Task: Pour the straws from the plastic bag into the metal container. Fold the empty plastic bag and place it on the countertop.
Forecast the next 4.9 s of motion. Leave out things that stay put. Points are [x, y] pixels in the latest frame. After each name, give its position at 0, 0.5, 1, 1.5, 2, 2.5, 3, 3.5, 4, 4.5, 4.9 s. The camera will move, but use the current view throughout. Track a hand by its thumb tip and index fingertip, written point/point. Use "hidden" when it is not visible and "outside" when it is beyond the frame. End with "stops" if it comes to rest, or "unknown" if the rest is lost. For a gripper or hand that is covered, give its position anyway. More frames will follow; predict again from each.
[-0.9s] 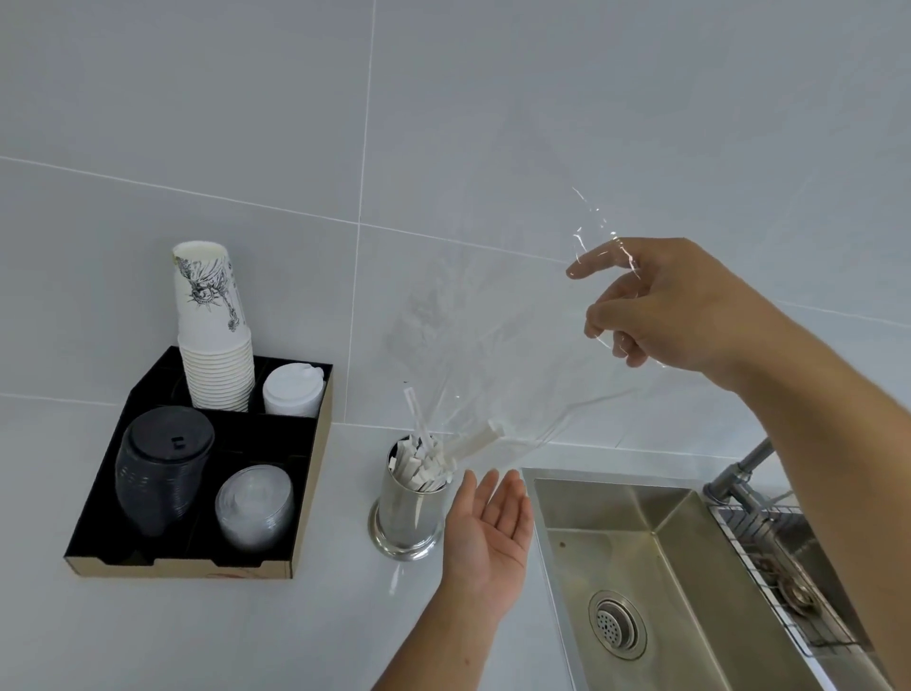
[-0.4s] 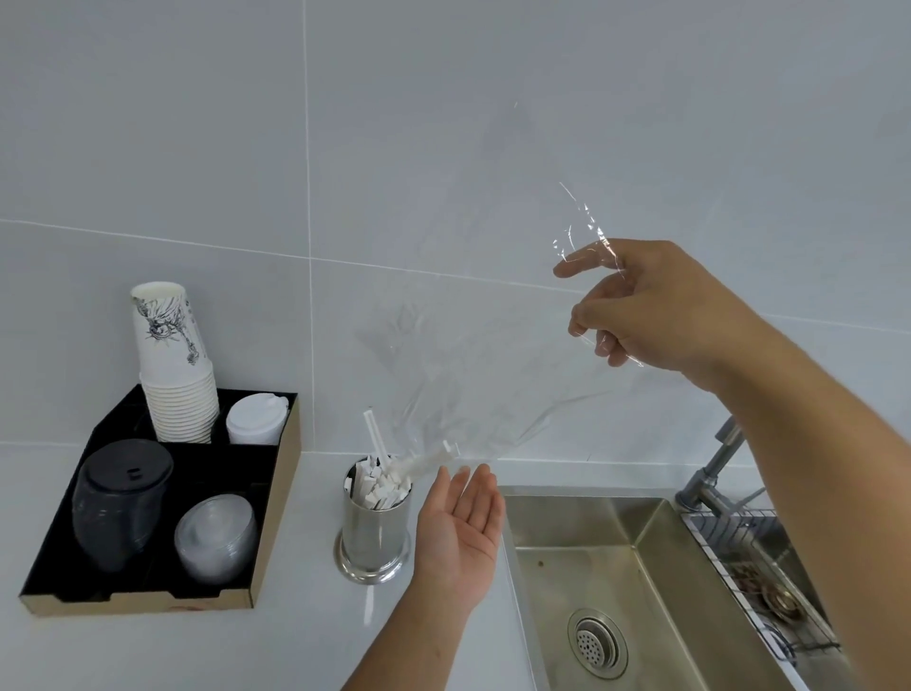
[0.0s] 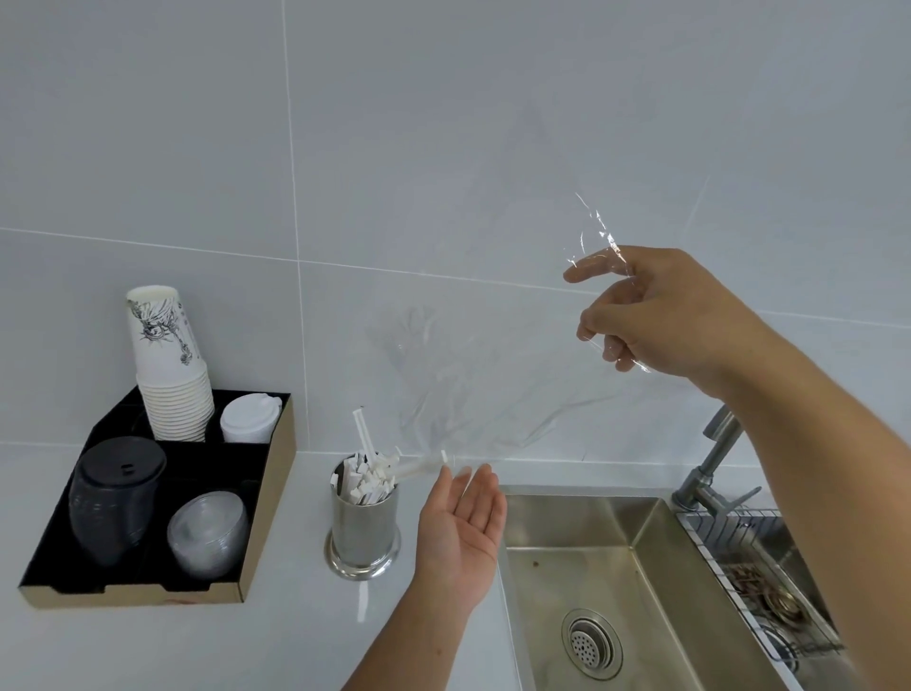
clear plastic bag: [510, 313] [557, 347] [547, 356] [526, 361] [482, 355] [532, 352] [626, 375] [537, 422] [322, 471] [47, 560] [47, 645]
left hand: [458, 466]/[481, 468] [488, 483]/[509, 483] [468, 491]/[487, 484] [451, 481]/[460, 473] [422, 476]/[437, 468] [471, 465]/[480, 464] [490, 438]/[497, 436] [379, 431]/[388, 432] [97, 469]/[121, 479] outside outside
right hand: [592, 318]/[561, 277] [641, 351]/[610, 312] [633, 361]/[604, 322] [605, 350]/[576, 313] [545, 338]/[514, 306] [616, 329]/[587, 293] [766, 313]/[739, 338] [697, 361]/[671, 388] [503, 384]/[484, 401] [245, 454]/[204, 476] [252, 607]/[226, 636]

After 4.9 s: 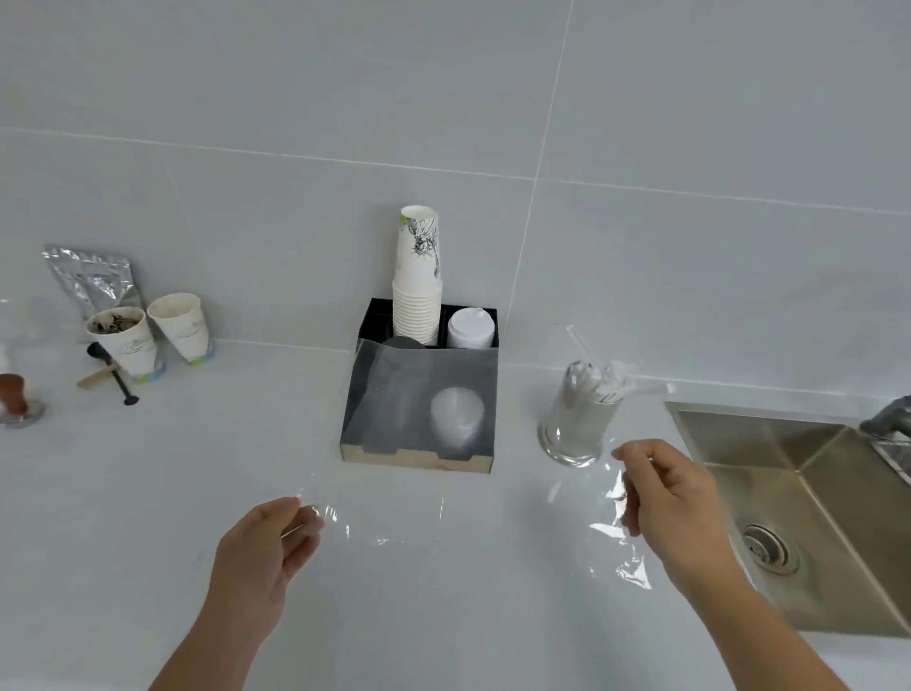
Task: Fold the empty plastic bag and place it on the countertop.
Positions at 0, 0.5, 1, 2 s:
clear plastic bag: [470, 463] [423, 579] [428, 584] [429, 589]
left hand: [300, 504]/[305, 505] [269, 629]/[274, 629] [323, 608]/[318, 577] [384, 575]/[380, 531]
right hand: [627, 449]/[615, 467] [562, 575]/[560, 581] [543, 597]/[548, 560] [502, 596]/[515, 556]

